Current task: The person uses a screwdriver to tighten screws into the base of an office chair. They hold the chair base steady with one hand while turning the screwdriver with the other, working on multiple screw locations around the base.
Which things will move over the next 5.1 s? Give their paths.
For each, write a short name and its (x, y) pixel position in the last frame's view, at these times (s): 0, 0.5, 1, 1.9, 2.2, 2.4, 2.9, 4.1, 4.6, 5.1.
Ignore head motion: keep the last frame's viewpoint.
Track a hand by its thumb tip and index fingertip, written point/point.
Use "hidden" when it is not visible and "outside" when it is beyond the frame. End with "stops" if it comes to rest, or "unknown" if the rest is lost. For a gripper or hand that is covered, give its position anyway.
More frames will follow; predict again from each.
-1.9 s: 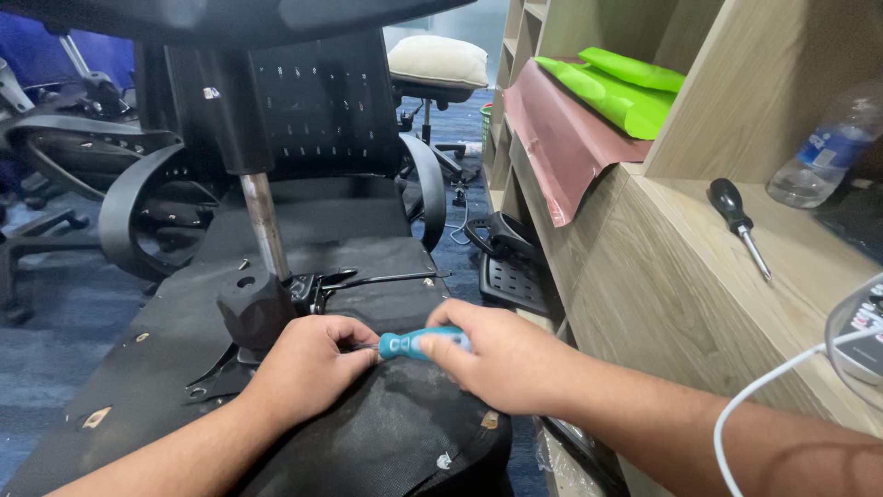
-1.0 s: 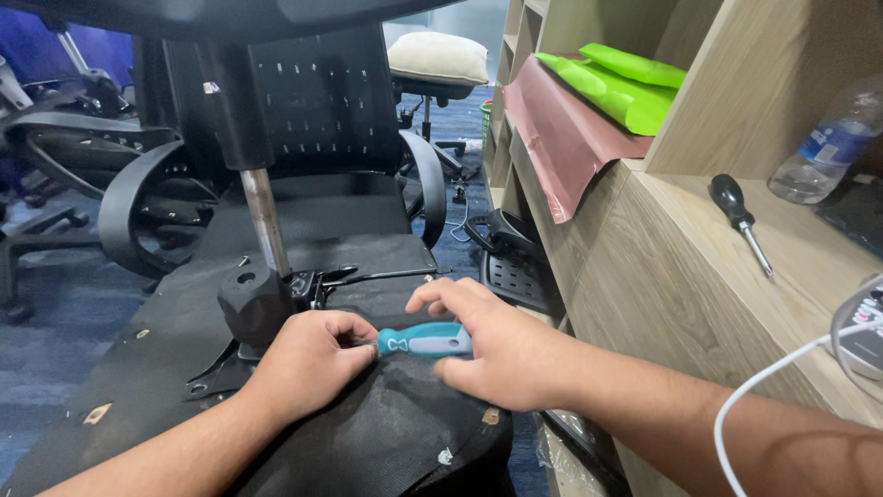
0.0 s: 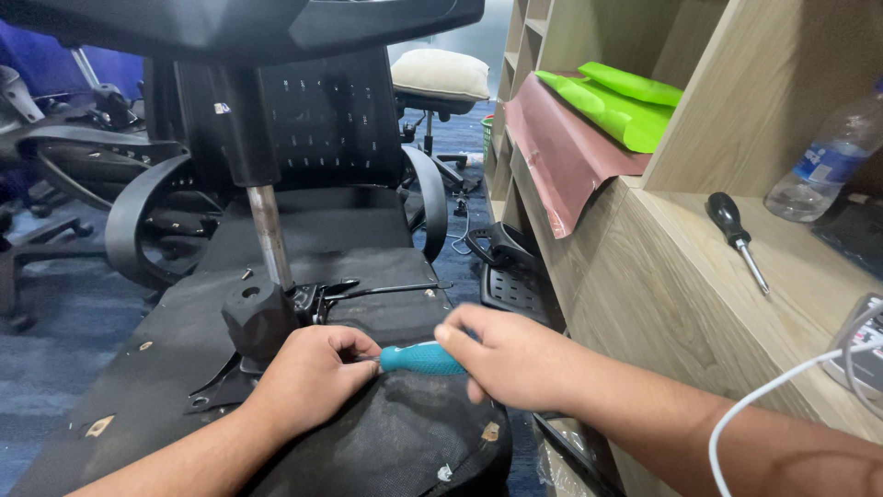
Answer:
right hand: (434, 343)/(441, 348) (447, 385)/(438, 343) (435, 377)/(419, 308) (427, 366)/(427, 314) (452, 372)/(422, 353) (436, 353)/(429, 328) (439, 340)/(449, 312) (428, 359)/(439, 317) (444, 347)/(451, 321) (449, 346)/(451, 352)

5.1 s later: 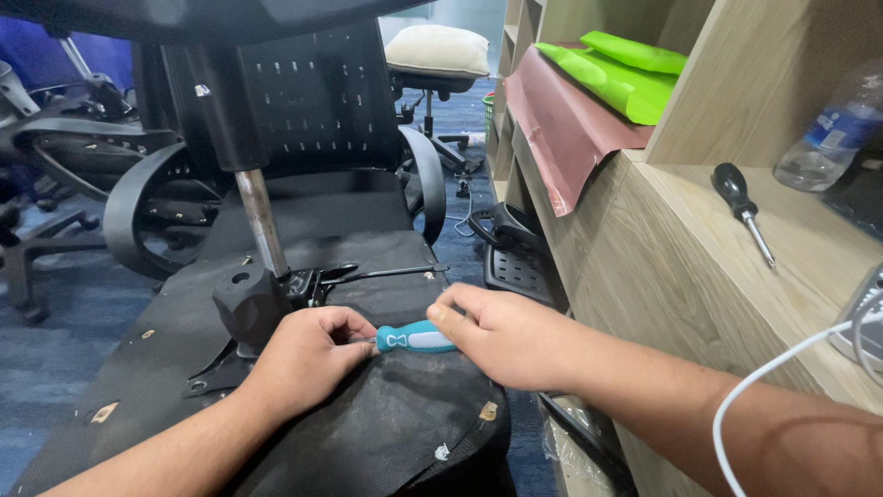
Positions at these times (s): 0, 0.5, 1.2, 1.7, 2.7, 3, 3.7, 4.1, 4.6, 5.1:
right hand: (440, 328)/(444, 334) (437, 353)/(424, 317) (429, 329)/(435, 320) (431, 351)/(431, 317) (409, 378)/(406, 299) (440, 368)/(417, 317) (426, 318)/(435, 328) (430, 331)/(438, 325) (433, 326)/(429, 331) (427, 332)/(416, 308)

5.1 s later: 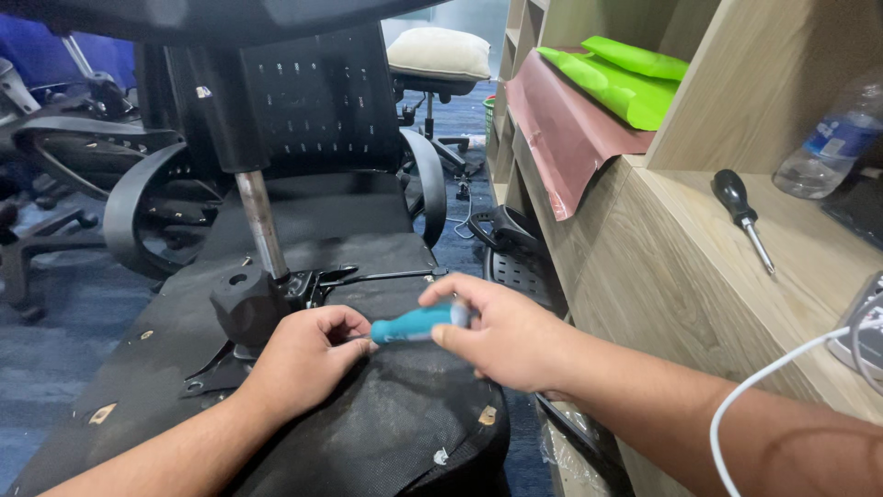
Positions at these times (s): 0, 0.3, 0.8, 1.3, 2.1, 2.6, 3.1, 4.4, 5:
teal and grey screwdriver: (390, 330) (393, 329) (391, 331) (390, 331) (393, 334) (394, 335) (391, 337) (136, 273) (108, 323)
left hand: (371, 347)/(369, 340) (377, 342)/(374, 335) (374, 341)/(372, 336) (372, 343)/(374, 335) (375, 345)/(374, 340) (372, 350)/(374, 340) (391, 364)/(402, 307) (145, 265)/(131, 252) (70, 284)/(23, 270)
right hand: (431, 336)/(419, 311) (440, 308)/(433, 322) (432, 344)/(415, 325) (455, 347)/(421, 350) (443, 344)/(441, 308) (439, 336)/(440, 329) (444, 366)/(401, 351) (400, 427)/(382, 396) (355, 423)/(353, 353)

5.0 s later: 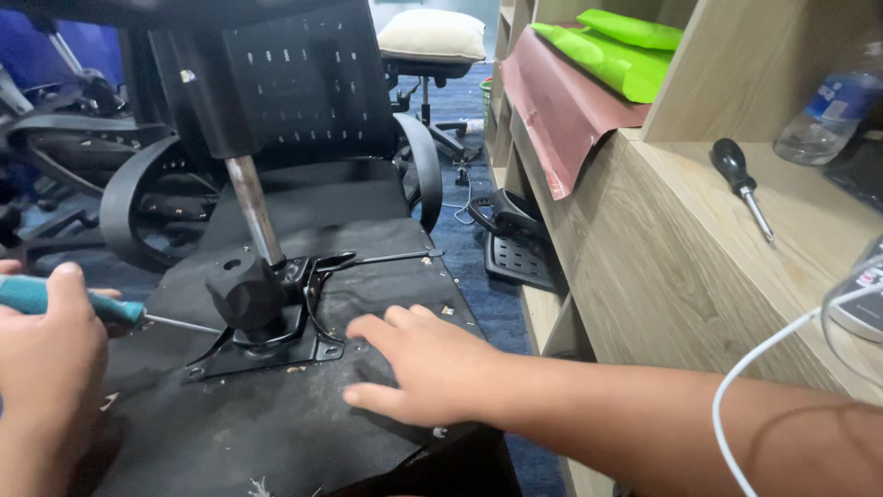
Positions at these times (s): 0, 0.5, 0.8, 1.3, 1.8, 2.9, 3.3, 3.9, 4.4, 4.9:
left hand: (67, 270)/(19, 257) (63, 285)/(13, 262) (68, 259)/outside (73, 268)/(8, 260) (24, 273)/(15, 257) (66, 268)/(28, 276) (63, 268)/(40, 277) (67, 280)/(32, 276) (69, 286)/(43, 274) (66, 282)/(33, 267)
right hand: (358, 404)/(355, 335) (200, 343)/(258, 235) (221, 338)/(264, 260) (235, 340)/(261, 263) (233, 341)/(259, 261) (236, 341)/(267, 262) (237, 339)/(264, 261) (245, 337)/(275, 263) (244, 334)/(264, 271) (245, 334)/(270, 266)

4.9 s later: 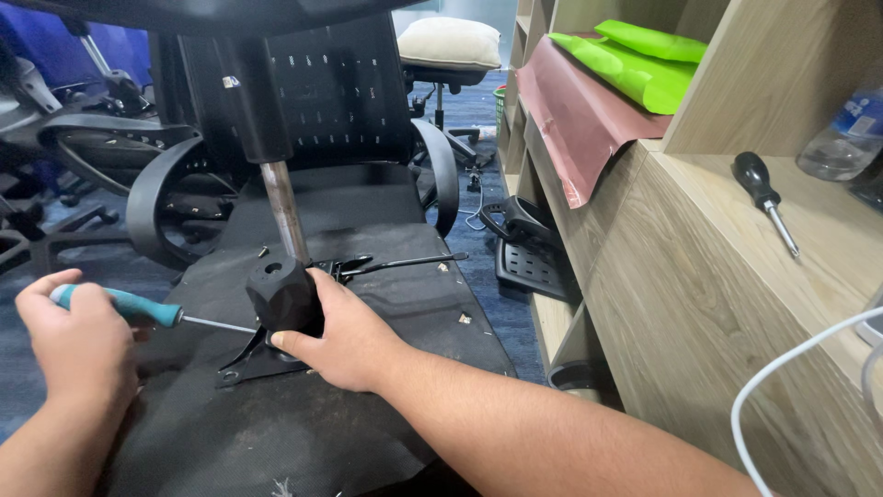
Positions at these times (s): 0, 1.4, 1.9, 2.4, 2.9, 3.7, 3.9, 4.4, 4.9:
left hand: (100, 291)/(68, 276) (102, 293)/(69, 281) (103, 290)/(69, 273) (84, 279)/(75, 276) (84, 280)/(82, 276) (86, 274)/(89, 281) (119, 278)/(96, 279) (123, 280)/(92, 292) (75, 270)/(92, 273)

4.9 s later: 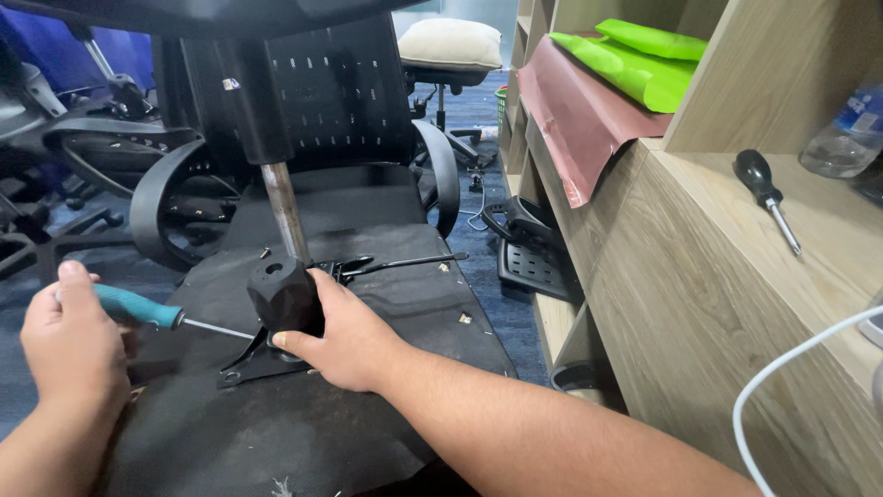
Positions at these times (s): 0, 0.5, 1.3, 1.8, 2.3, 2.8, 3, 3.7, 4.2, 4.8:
left hand: (77, 271)/(94, 274) (75, 272)/(91, 268) (72, 290)/(83, 285) (66, 292)/(92, 284) (66, 285)/(82, 282) (60, 293)/(64, 278) (106, 285)/(81, 298) (90, 285)/(90, 279) (91, 286)/(69, 258) (90, 288)/(78, 270)

